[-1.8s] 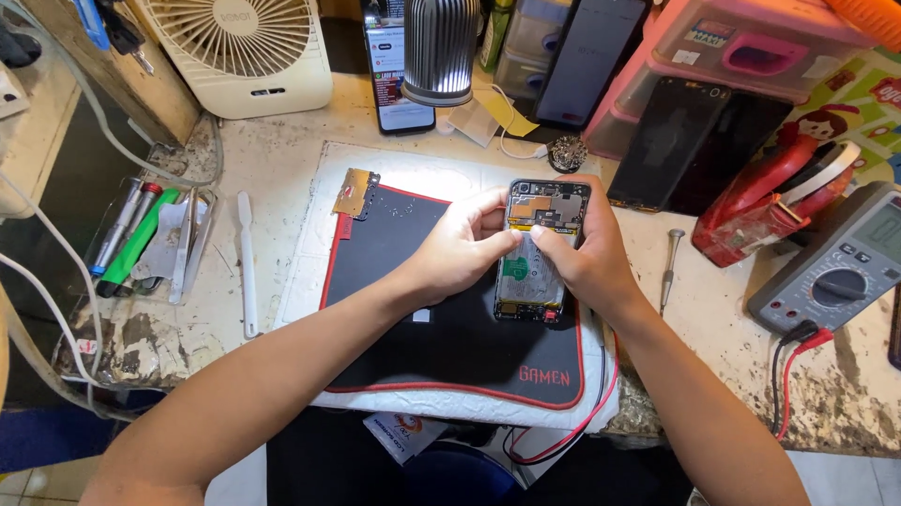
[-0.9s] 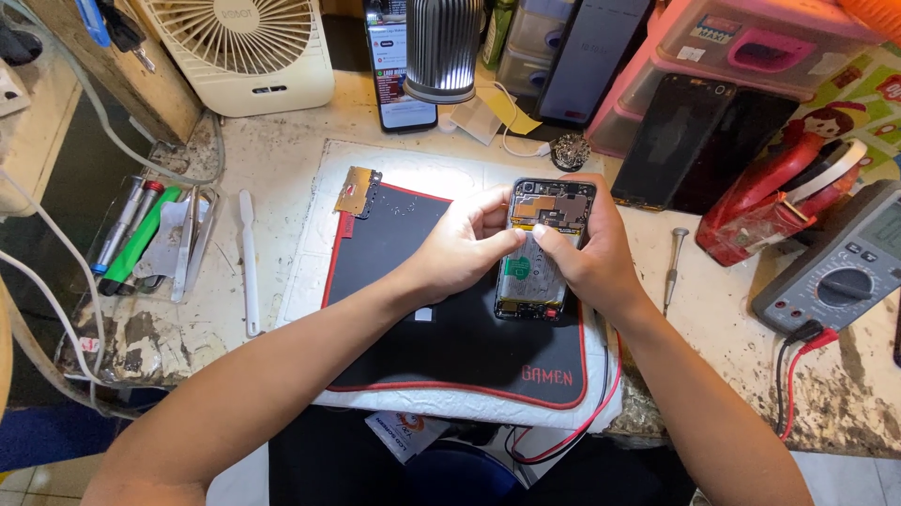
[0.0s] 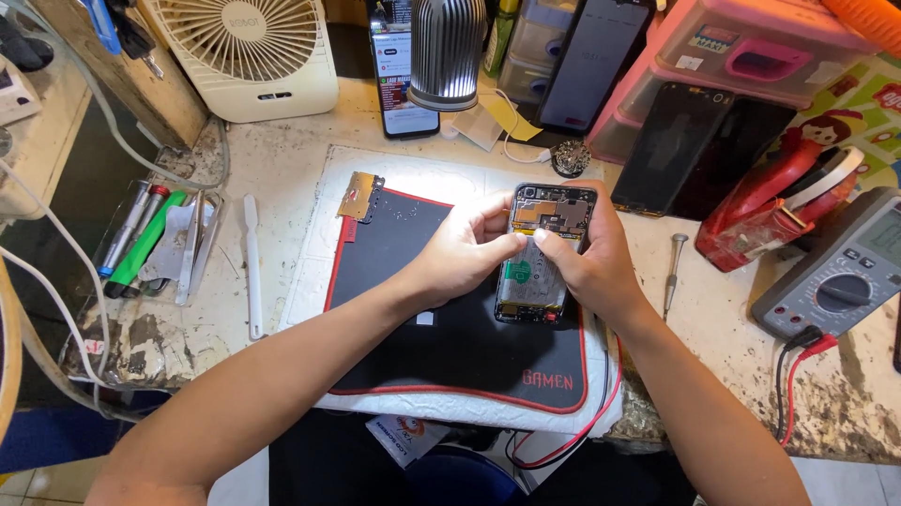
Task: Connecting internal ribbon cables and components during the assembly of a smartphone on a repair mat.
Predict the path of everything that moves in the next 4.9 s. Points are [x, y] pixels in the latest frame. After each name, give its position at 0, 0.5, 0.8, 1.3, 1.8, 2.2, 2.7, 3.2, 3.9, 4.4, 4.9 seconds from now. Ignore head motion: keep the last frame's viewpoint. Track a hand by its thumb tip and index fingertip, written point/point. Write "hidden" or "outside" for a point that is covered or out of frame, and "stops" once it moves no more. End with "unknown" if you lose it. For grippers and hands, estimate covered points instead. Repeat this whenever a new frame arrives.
opened smartphone with exposed battery: [542, 254] [540, 254] [540, 255] [537, 259] [539, 261] [538, 262] [541, 252] [549, 242] [557, 238] stops
right hand: [541, 233]/[554, 192] [540, 234]/[552, 194] [538, 235]/[552, 195] [535, 245]/[553, 191] [528, 257]/[555, 193] [528, 257]/[556, 194] [535, 243]/[555, 188] [542, 237]/[562, 185] [550, 237]/[574, 190] stops

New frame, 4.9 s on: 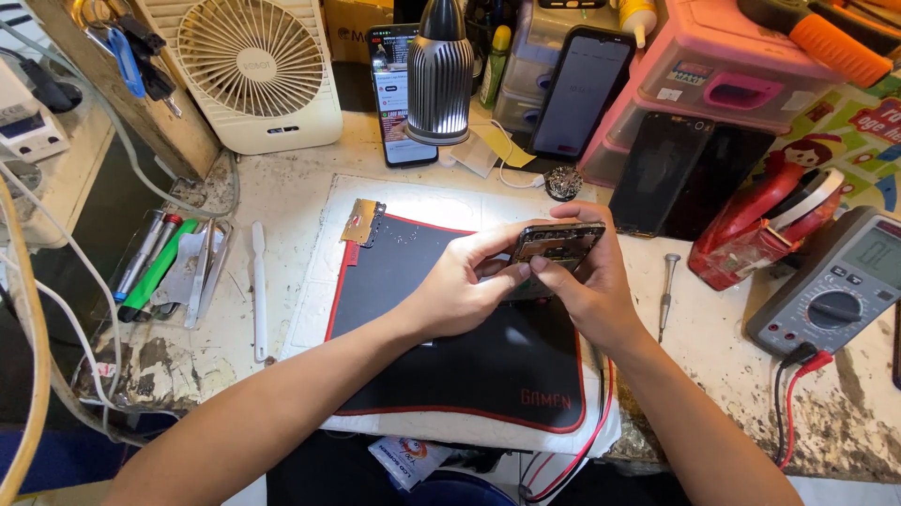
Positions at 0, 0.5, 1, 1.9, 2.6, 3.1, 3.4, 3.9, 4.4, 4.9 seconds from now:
opened smartphone with exposed battery: [549, 259] [549, 259] [550, 259] [536, 265] [537, 279] stops
left hand: [536, 268]/[552, 222] [535, 266]/[549, 220] [536, 269]/[551, 222] [524, 251]/[532, 205] [524, 259]/[531, 222] stops
right hand: [542, 260]/[563, 217] [547, 256]/[561, 217] [541, 259]/[562, 216] [536, 256]/[551, 213] [539, 251]/[547, 216] stops

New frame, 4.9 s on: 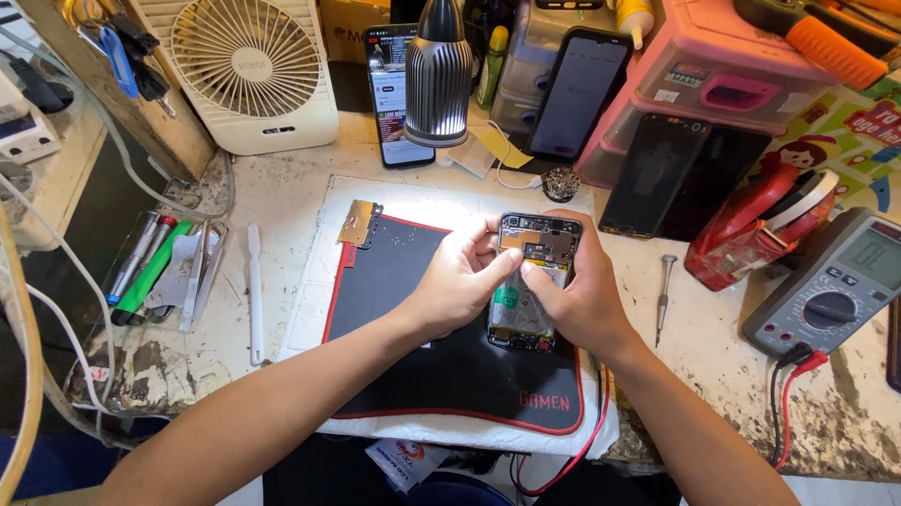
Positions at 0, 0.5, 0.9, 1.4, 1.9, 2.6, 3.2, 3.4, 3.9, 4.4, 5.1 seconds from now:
left hand: [525, 253]/[532, 227] [523, 255]/[529, 230] [523, 257]/[529, 233] [521, 256]/[530, 229] [499, 251]/[526, 219] [502, 246]/[522, 209] [501, 247]/[518, 202] [506, 247]/[522, 214] [501, 254]/[520, 228] [499, 251]/[514, 212] [498, 250]/[515, 215]
right hand: [528, 268]/[544, 218] [528, 268]/[545, 219] [527, 268]/[544, 220] [525, 269]/[539, 218] [527, 260]/[538, 212] [529, 262]/[535, 218] [527, 266]/[537, 214] [523, 271]/[534, 217] [516, 282]/[535, 222] [518, 272]/[537, 213] [518, 272]/[535, 214]

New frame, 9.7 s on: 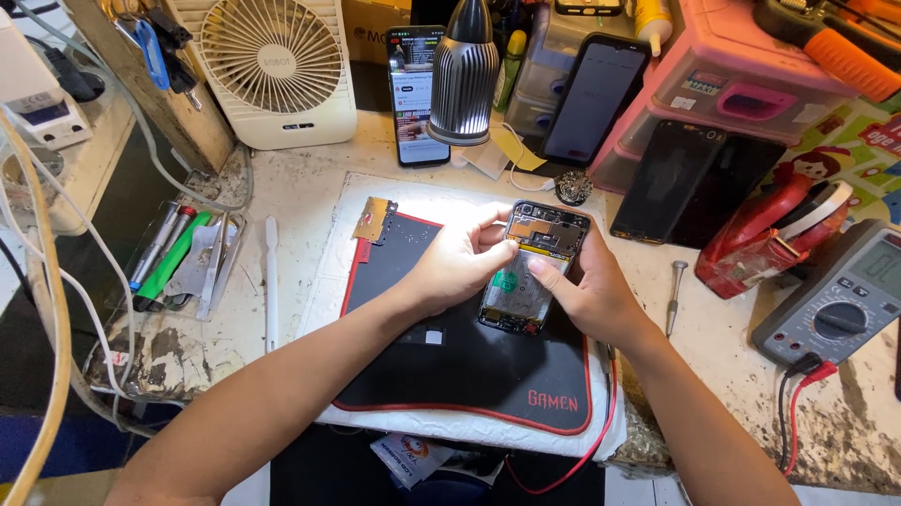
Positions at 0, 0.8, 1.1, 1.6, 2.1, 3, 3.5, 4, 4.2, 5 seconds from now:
opened smartphone with exposed battery: [531, 268] [530, 270] [525, 274] [518, 288] [515, 327] stops
clear phone case with black rim: [588, 6] [588, 6] [588, 6] [588, 6] [588, 6] [588, 6] [588, 6] [588, 6] outside outside
left hand: [517, 247]/[537, 215] [522, 247]/[537, 211] [509, 260]/[520, 199] [490, 233]/[504, 216] [482, 238]/[494, 241] [454, 197]/[469, 202] [482, 231]/[489, 224] [479, 231]/[478, 233] [482, 232]/[478, 235] [482, 242]/[477, 242]
right hand: [533, 265]/[545, 216] [531, 266]/[541, 219] [530, 261]/[535, 219] [523, 281]/[538, 222] [522, 309]/[529, 263] [555, 236]/[546, 240] [568, 213]/[556, 209] [614, 15]/outside [614, 23]/[609, 11] outside

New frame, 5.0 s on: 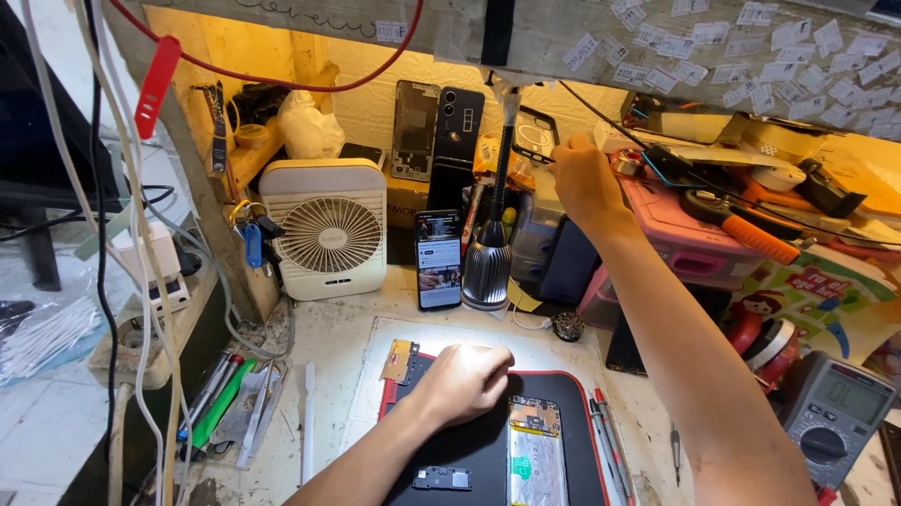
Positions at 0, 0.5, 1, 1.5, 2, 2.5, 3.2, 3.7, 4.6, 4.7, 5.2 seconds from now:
clear phone case with black rim: [534, 135] [509, 151] [512, 152] [512, 152] [512, 152] [512, 152] hidden hidden hidden hidden hidden
small white glue tube: hidden hidden hidden hidden [582, 196] [530, 361] [525, 379] [513, 370] [504, 384] stops
small white glue cap: hidden hidden hidden hidden [558, 233] [555, 294] [550, 386] [558, 396] [584, 400] stops
left hand: [498, 376]/[494, 376] [498, 376]/[491, 378] [501, 381]/[498, 380] [497, 379]/[495, 387] [496, 344]/[498, 348] [518, 350]/[538, 334] [527, 364]/[535, 374] [512, 359]/[519, 372] [522, 387]/[511, 395] [520, 394]/[511, 401] [516, 398]/[506, 403]
right hand: [551, 165]/[558, 174] [530, 180]/[542, 167] [578, 169]/[559, 156] [573, 177]/[574, 166] [570, 203]/[583, 202] [554, 358]/[538, 347] [546, 381]/[545, 386] [555, 373]/[552, 400] [590, 413]/[594, 418] [589, 410]/[591, 417] [584, 407]/[588, 417]

